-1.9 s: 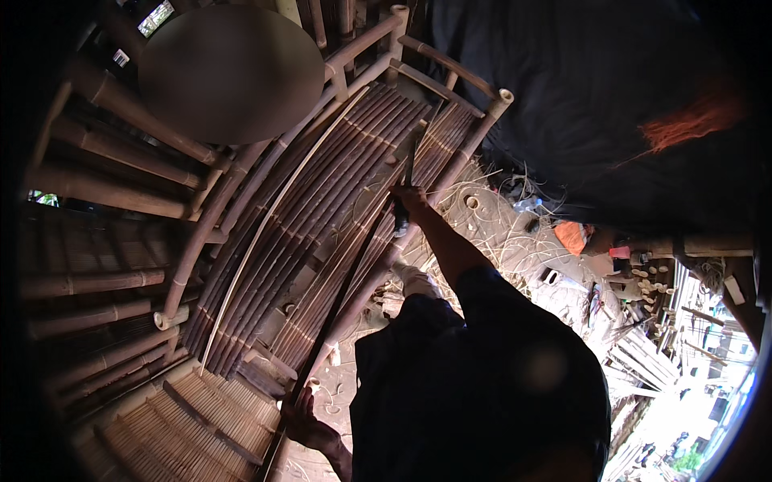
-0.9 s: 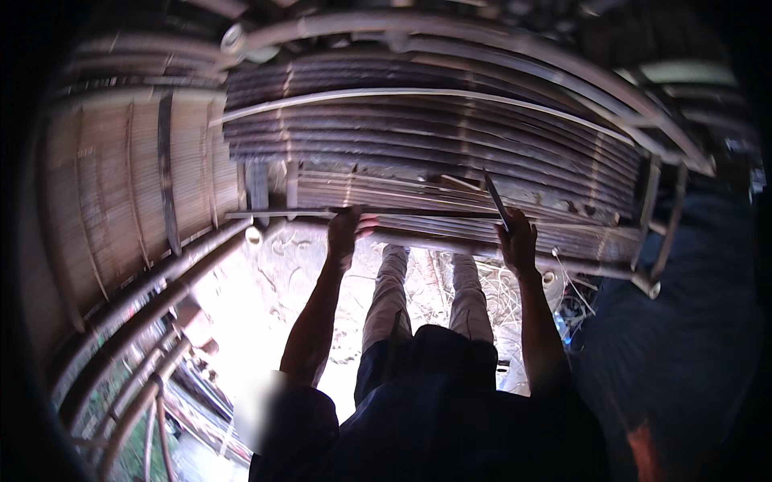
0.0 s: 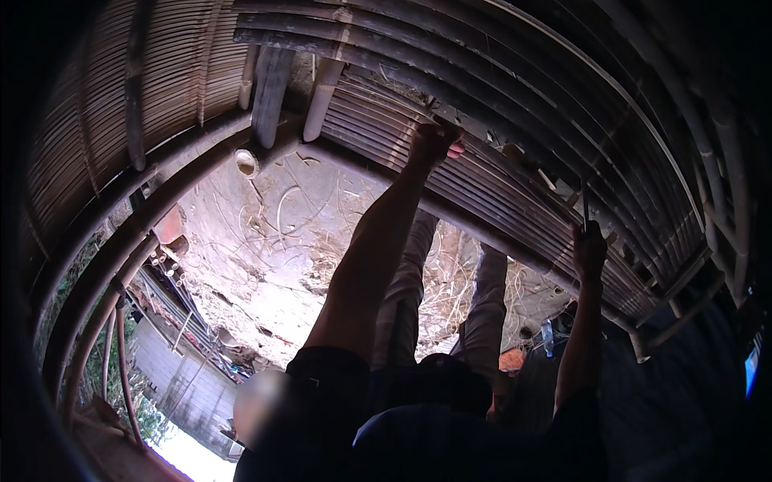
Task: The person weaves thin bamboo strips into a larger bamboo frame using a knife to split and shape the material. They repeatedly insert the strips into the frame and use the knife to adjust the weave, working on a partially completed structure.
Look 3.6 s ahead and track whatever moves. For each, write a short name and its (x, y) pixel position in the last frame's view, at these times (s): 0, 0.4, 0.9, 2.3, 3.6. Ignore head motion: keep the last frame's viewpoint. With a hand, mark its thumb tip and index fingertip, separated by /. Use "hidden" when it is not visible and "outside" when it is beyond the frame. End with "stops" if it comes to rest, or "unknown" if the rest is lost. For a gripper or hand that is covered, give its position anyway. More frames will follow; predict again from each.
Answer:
knife with dark handle: (586, 213) (580, 246) hidden hidden (510, 336)
long thin bamboo strip: (495, 167) (488, 161) (468, 158) (468, 158) (528, 169)
left hand: (461, 128)/(461, 135) (421, 122)/(421, 127) (426, 120)/(414, 102) (413, 231)/(410, 218) (500, 153)/(492, 144)
right hand: (574, 225)/(583, 231) (563, 257)/(568, 255) (487, 350)/(487, 350) (626, 302)/(628, 302) (490, 354)/(510, 349)

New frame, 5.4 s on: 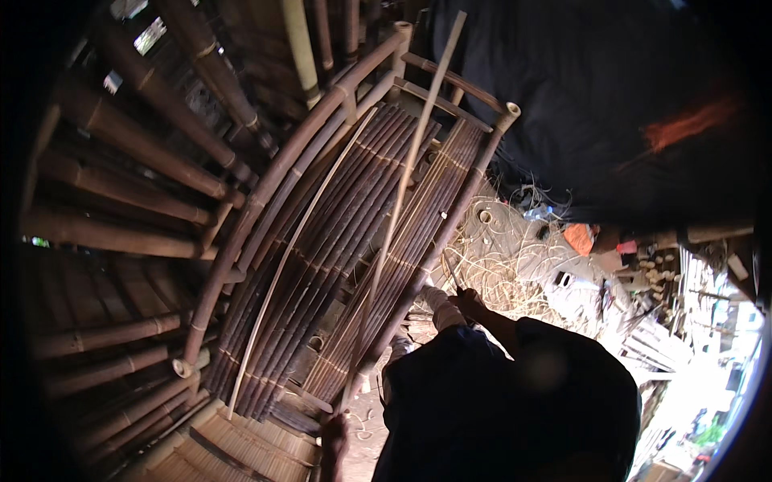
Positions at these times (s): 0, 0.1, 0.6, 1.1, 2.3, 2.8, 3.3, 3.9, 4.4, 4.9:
knife with dark handle: (456, 282) (452, 273) (425, 233) (389, 307) (392, 319) (391, 317) (390, 246) (454, 165) (449, 186) (421, 217)
long thin bamboo strip: (372, 295) (370, 295) (366, 332) (374, 290) (380, 285) (378, 285) (384, 290) (377, 286) (352, 264) (386, 291)
left hand: (342, 419)/(343, 421) (374, 365)/(370, 365) (380, 382)/(385, 378) (392, 324)/(392, 324) (402, 324)/(403, 311) (386, 335)/(389, 326) (408, 332)/(405, 311) (396, 337)/(398, 320) (342, 387)/(333, 373) outside
right hand: (446, 299)/(458, 302) (441, 289)/(452, 288) (436, 258)/(442, 255) (405, 312)/(420, 297) (417, 314)/(432, 305) (412, 321)/(429, 301) (408, 265)/(416, 242) (439, 171)/(440, 169) (440, 151)/(441, 161) (409, 224)/(411, 230)

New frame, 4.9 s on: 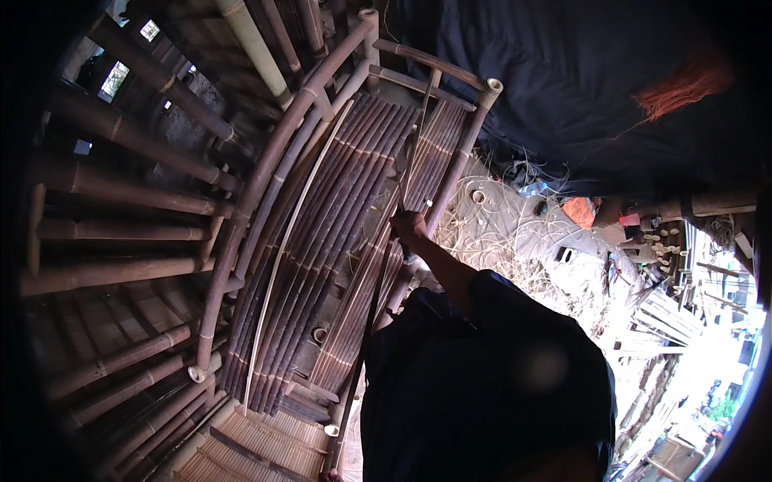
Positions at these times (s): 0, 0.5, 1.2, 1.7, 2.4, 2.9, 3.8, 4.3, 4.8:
knife with dark handle: (402, 211) (407, 209) (378, 246) (360, 269) (363, 239) (367, 242) (492, 277) (489, 285) (486, 293)
long thin bamboo strip: (379, 284) (390, 296) (392, 305) (379, 290) (385, 258) (388, 259) (388, 259) (388, 259) hidden
long thin bamboo strip: (283, 241) (283, 241) (283, 241) (283, 241) (283, 241) (283, 241) (283, 241) (286, 263) (380, 305)
left hand: (332, 476)/(328, 474) (337, 466)/(336, 470) (329, 434)/(327, 441) (320, 360)/(318, 366) (326, 334)/(322, 338) (332, 332)/(318, 332) (310, 313)/(299, 309) (283, 310)/(275, 304) (355, 364)/(357, 367)
right hand: (390, 220)/(394, 225) (400, 224)/(402, 231) (411, 209)/(422, 213) (378, 271)/(367, 262) (366, 252)/(370, 242) (380, 253)/(377, 242) (497, 297)/(504, 293) (504, 360)/(513, 365) (475, 318)/(476, 316)

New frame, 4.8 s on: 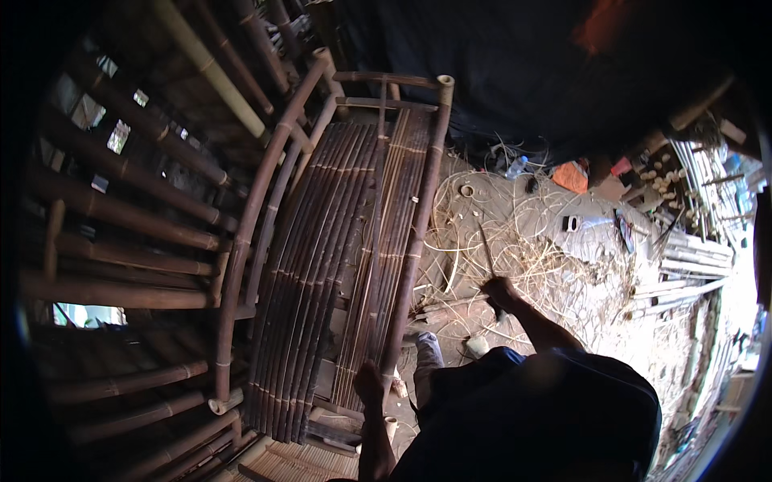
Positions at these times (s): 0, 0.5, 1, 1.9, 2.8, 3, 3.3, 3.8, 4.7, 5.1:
knife with dark handle: (491, 265) (545, 271) (536, 278) (492, 386) (560, 200) (552, 155) (611, 114) (504, 368) (569, 171) (590, 125)
long thin bamboo strip: (373, 283) (506, 323) (449, 335) (480, 370) (496, 394) (499, 382) (495, 381) (491, 343) (515, 372) (513, 367)
left hand: (369, 363)/(373, 369) (457, 392)/(451, 379) (480, 365)/(475, 355) (533, 379)/(514, 368) (508, 457)/(501, 440) (507, 456)/(495, 439) (505, 458)/(489, 443) (558, 358)/(526, 327) (532, 452)/(521, 426) (517, 468)/(509, 450)
right hand: (487, 294)/(488, 292) (530, 296)/(522, 295) (549, 307)/(548, 292) (525, 387)/(519, 358) (564, 230)/(561, 221) (568, 174)/(571, 178) (616, 140)/(606, 153) (539, 373)/(533, 343) (575, 208)/(562, 211) (603, 146)/(592, 161)

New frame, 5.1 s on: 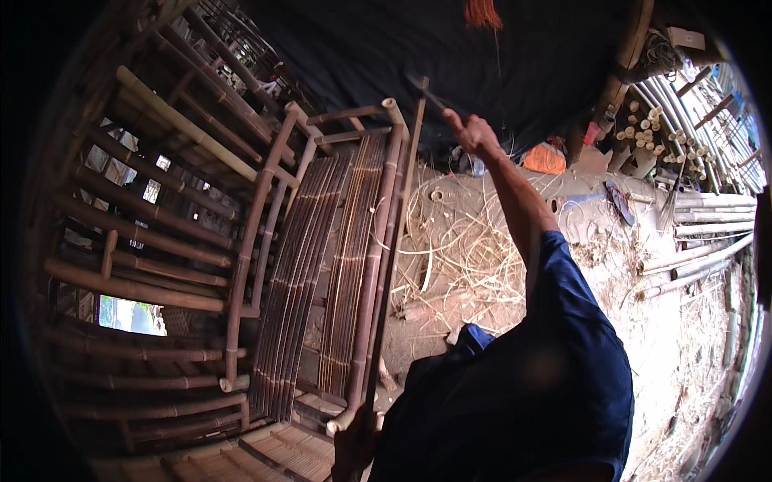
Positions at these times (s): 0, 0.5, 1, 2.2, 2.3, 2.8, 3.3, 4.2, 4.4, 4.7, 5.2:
knife with dark handle: (437, 100) (366, 253) (381, 176) (375, 231) (398, 165) (425, 87) (397, 253) (362, 254) (369, 275) (386, 242) (418, 130)
long thin bamboo strip: (381, 325) (351, 309) (373, 319) (361, 307) (377, 323) (391, 324) (250, 342) (361, 293) (364, 296) (368, 307) (391, 316)
left hand: (380, 426)/(361, 398) (361, 319)/(363, 310) (385, 354)/(373, 331) (379, 344)/(362, 316) (386, 379)/(365, 346) (381, 433)/(361, 408) (287, 345)/(278, 331) (372, 312)/(370, 297) (386, 315)/(378, 301) (384, 343)/(376, 318) (393, 407)/(382, 385)
right hand: (446, 113)/(466, 131) (388, 256)/(404, 247) (392, 201)/(414, 204) (386, 233)/(405, 240) (399, 188)/(420, 203) (446, 102)/(465, 115) (390, 274)/(397, 277) (377, 271)/(399, 265) (385, 277)/(404, 274) (391, 263)/(405, 259) (415, 153)/(431, 168)

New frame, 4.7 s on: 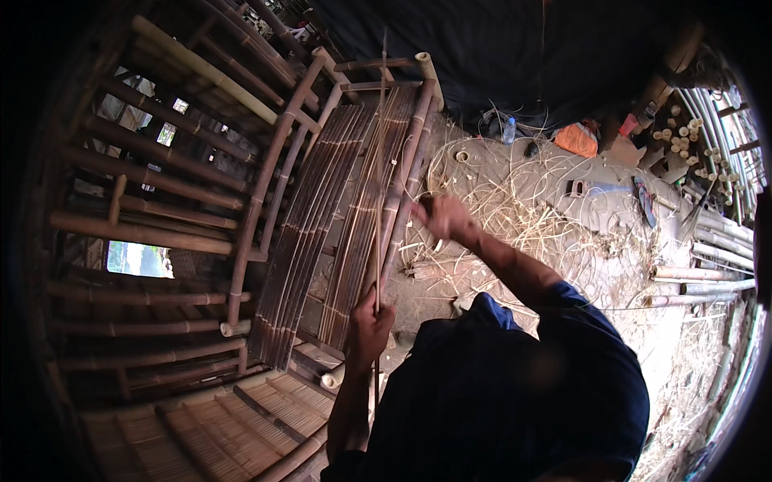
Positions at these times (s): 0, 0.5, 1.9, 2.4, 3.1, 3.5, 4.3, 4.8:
knife with dark handle: (404, 199) (449, 87) (400, 122) (436, 222) (438, 138) (383, 261) (426, 147) (433, 151)
long thin bamboo strip: (378, 265) (400, 277) (383, 269) (404, 288) (400, 297) (384, 253) (393, 269) (423, 226)
left hand: (390, 304)/(384, 277) (391, 372)/(383, 348) (381, 340)/(383, 325) (405, 295)/(414, 294) (400, 327)/(399, 324) (405, 269)/(400, 263) (399, 340)/(389, 308) (363, 310)/(360, 299)
right hand: (407, 221)/(422, 219) (443, 109)/(459, 127) (422, 136)/(449, 142) (425, 248)/(432, 254) (442, 155)/(462, 167) (409, 264)/(425, 259) (440, 158)/(454, 162) (426, 168)/(426, 178)

